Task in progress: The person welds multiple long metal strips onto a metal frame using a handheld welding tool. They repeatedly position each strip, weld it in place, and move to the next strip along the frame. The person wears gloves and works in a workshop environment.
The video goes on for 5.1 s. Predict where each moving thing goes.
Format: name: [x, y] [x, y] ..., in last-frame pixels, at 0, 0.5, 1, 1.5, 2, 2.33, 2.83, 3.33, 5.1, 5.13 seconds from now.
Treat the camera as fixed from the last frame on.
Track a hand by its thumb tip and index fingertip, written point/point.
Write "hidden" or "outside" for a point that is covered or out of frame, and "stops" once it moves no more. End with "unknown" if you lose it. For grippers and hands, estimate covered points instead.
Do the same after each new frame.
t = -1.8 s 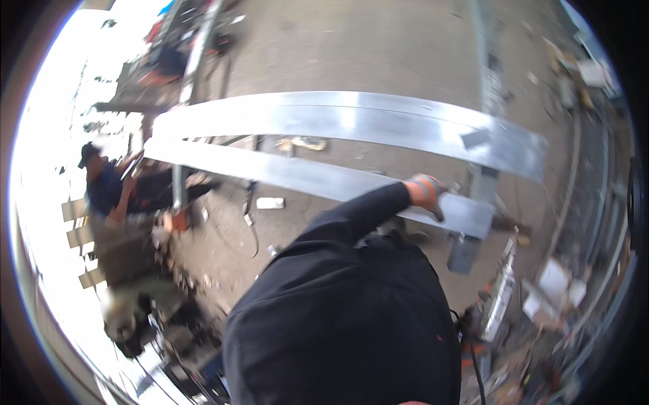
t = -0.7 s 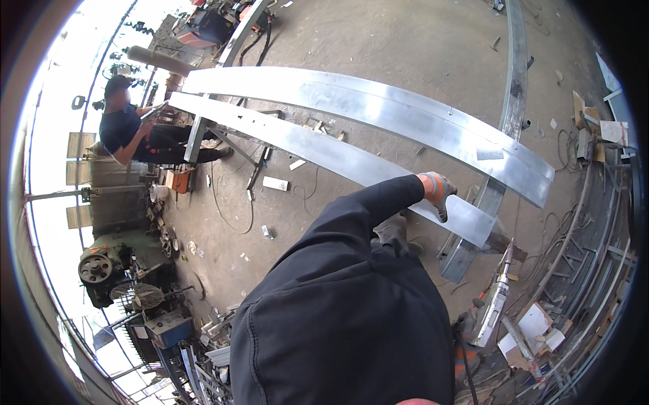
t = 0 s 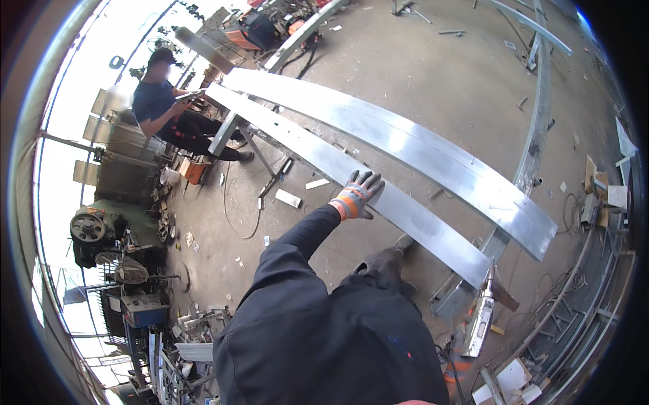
handheld laser welding gun: [481, 322] [474, 300] [453, 304] [457, 323] [474, 348] [482, 344] [499, 314] [489, 326] [493, 281] [493, 279]
wide rectangular aluminum tube: [375, 132] [375, 132] [375, 132] [375, 132] [410, 140] [403, 139] [399, 154] [383, 152] [464, 185] [465, 186]
long rectangular aluminum tube: [330, 162] [316, 150] [431, 226] stops
small rectangular metal plate: [502, 202] [502, 202] [502, 202] [502, 198] [494, 180] [482, 178] [463, 176] hidden hidden hidden
left hand: [370, 217]/[385, 182] [349, 192]/[377, 168] [383, 202]/[397, 174] [468, 209]/[496, 195] [456, 187]/[484, 175] [442, 173]/[469, 163] [434, 192]/[456, 168] [424, 193]/[435, 178] [492, 238]/[512, 220] [492, 238]/[513, 219]
right hand: [455, 326]/[475, 314] [439, 298]/[460, 283] [430, 314]/[457, 298] [440, 320]/[474, 311] [460, 344]/[487, 338] [469, 338]/[494, 334] [482, 310]/[506, 302] [477, 333]/[490, 333] [484, 284]/[502, 272] [485, 283]/[502, 271]

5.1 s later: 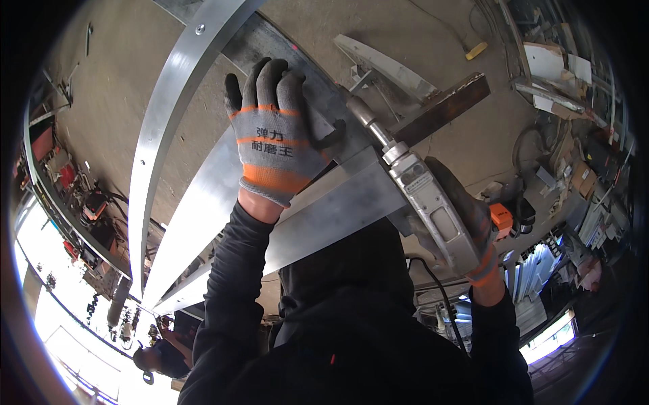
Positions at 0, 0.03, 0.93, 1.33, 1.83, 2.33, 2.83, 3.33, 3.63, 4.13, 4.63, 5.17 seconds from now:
handheld laser welding gun: [426, 200] [422, 198] [415, 183] [418, 183] [418, 183] [416, 183] [427, 184] [404, 191] [394, 185] [400, 184] stops
wide rectangular aluminum tube: [208, 197] [208, 197] [187, 212] [201, 197] [214, 182] [211, 189] [210, 189] [210, 182] stops
small rectangular metal plate: hidden hidden [289, 106] [314, 107] [325, 116] hidden hidden hidden hidden hidden hidden hidden
left hand: [334, 126]/[304, 69] [335, 126]/[303, 67] [308, 141]/[254, 44] [325, 132]/[300, 52] [339, 124]/[293, 52] [322, 141]/[325, 102] [319, 142]/[332, 122] [316, 150]/[334, 127] [316, 158]/[334, 132] [320, 153]/[324, 135] [316, 159]/[335, 130] [319, 157]/[333, 133]
right hand: [419, 219]/[424, 165] [418, 218]/[422, 164] [412, 220]/[409, 167] [419, 216]/[409, 166] [413, 220]/[414, 162] [418, 212]/[406, 162] [426, 206]/[412, 161] [445, 162]/[382, 165] [417, 177]/[374, 158] [435, 173]/[375, 169] [447, 168]/[381, 178] [463, 177]/[376, 195]

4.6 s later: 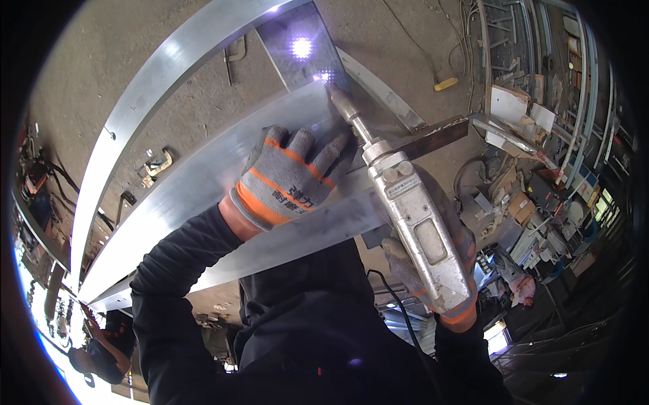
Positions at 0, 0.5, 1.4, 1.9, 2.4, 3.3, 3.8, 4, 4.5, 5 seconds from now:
handheld laser welding gun: [414, 216] [415, 214] [418, 216] [418, 218] [421, 222] [420, 227] [420, 229] [421, 231] [423, 235] [423, 237]
wide rectangular aluminum tube: [199, 182] [199, 184] [198, 186] [197, 185] [195, 185] [177, 194] [177, 195] [177, 197] stops
left hand: [313, 174]/[340, 149] [316, 172]/[338, 151] [321, 169]/[330, 151] [317, 168]/[335, 151] [308, 181]/[323, 172] [259, 183]/[250, 186] [260, 184]/[247, 186] [258, 184]/[247, 188] [251, 182]/[247, 187] [251, 180]/[245, 185]
right hand: [455, 210]/[386, 206] [468, 219]/[385, 221] [466, 214]/[388, 210] [465, 221]/[387, 223] [467, 229]/[386, 224] [465, 236]/[386, 231] [465, 238]/[384, 235] [465, 240]/[387, 236] [465, 250]/[397, 235] [448, 235]/[393, 235]

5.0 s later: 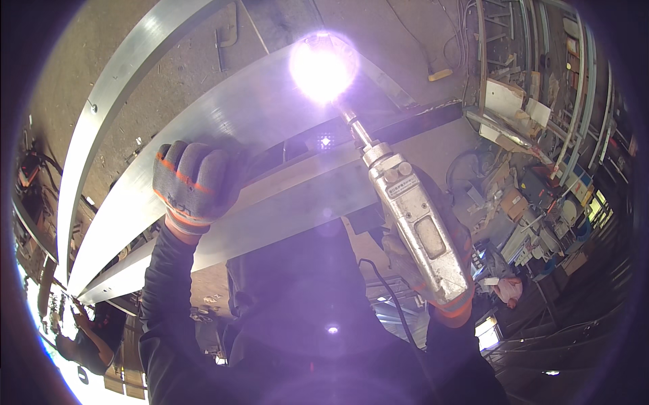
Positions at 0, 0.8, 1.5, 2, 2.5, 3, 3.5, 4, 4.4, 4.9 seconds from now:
handheld laser welding gun: [415, 215] [414, 220] [415, 225] [417, 228] [416, 243] [408, 234] [444, 243] [424, 276] [418, 197] [465, 163]
wide rectangular aluminum tube: [150, 174] [152, 176] [152, 177] [152, 182] [151, 180] [149, 181] [139, 201] [125, 263] [125, 263] [130, 206]
left hand: [229, 153]/[222, 157] [229, 152]/[224, 159] [235, 151]/[223, 161] [227, 150]/[221, 156] [225, 149]/[219, 157] [231, 149]/[221, 153] [235, 140]/[224, 146] [389, 197]/[417, 183] [210, 146]/[193, 112] [201, 128]/[185, 103]
right hand: [442, 212]/[381, 212] [452, 218]/[383, 216] [445, 221]/[386, 211] [443, 213]/[392, 205] [427, 239]/[386, 213] [402, 248]/[396, 197] [463, 249]/[434, 210] [442, 283]/[415, 235] [409, 254]/[400, 196] [430, 198]/[450, 163]

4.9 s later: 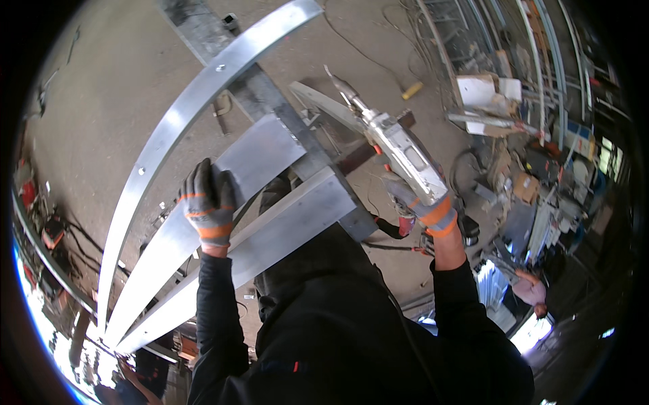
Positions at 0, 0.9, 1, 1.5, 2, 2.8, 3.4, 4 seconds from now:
handheld laser welding gun: [404, 154] [408, 198] [409, 198] [427, 213] [426, 201] [446, 192] [433, 198] [418, 205]
wide rectangular aluminum tube: [182, 223] [194, 221] [190, 227] [204, 208] stops
left hand: [221, 176]/[208, 161] [209, 174]/[198, 162] [208, 176]/[197, 162] [335, 160]/[346, 140] [346, 151]/[362, 128] [411, 159]/[402, 135] [374, 162]/[383, 155] [308, 204]/[284, 170]
right hand: [387, 188]/[390, 157] [404, 209]/[409, 178] [404, 211]/[404, 180] [442, 215]/[399, 203] [434, 194]/[402, 207] [459, 186]/[423, 187] [440, 201]/[412, 194] [442, 203]/[397, 205]

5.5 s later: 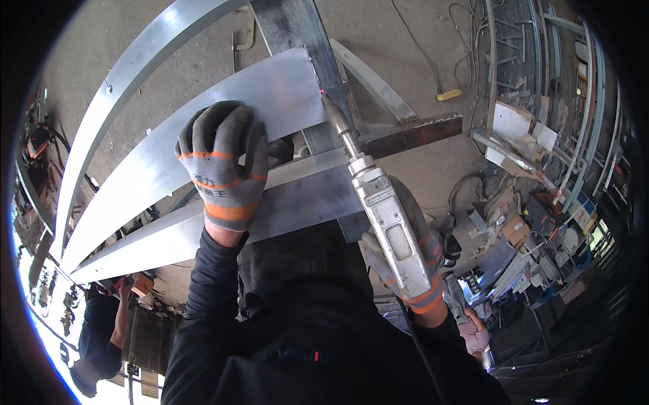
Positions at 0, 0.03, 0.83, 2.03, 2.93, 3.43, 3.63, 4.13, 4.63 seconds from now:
handheld laser welding gun: [387, 223] [387, 223] [392, 224] [401, 226] stops
left hand: [258, 131]/[249, 108] [252, 130]/[247, 109] [244, 132]/[245, 115] stops
right hand: [364, 250]/[382, 195] [364, 250]/[382, 196] [435, 233]/[381, 215] [407, 245]/[386, 208] [445, 234]/[391, 223] [442, 232]/[378, 221] [435, 225]/[379, 220] [446, 241]/[391, 205] [448, 235]/[389, 209]

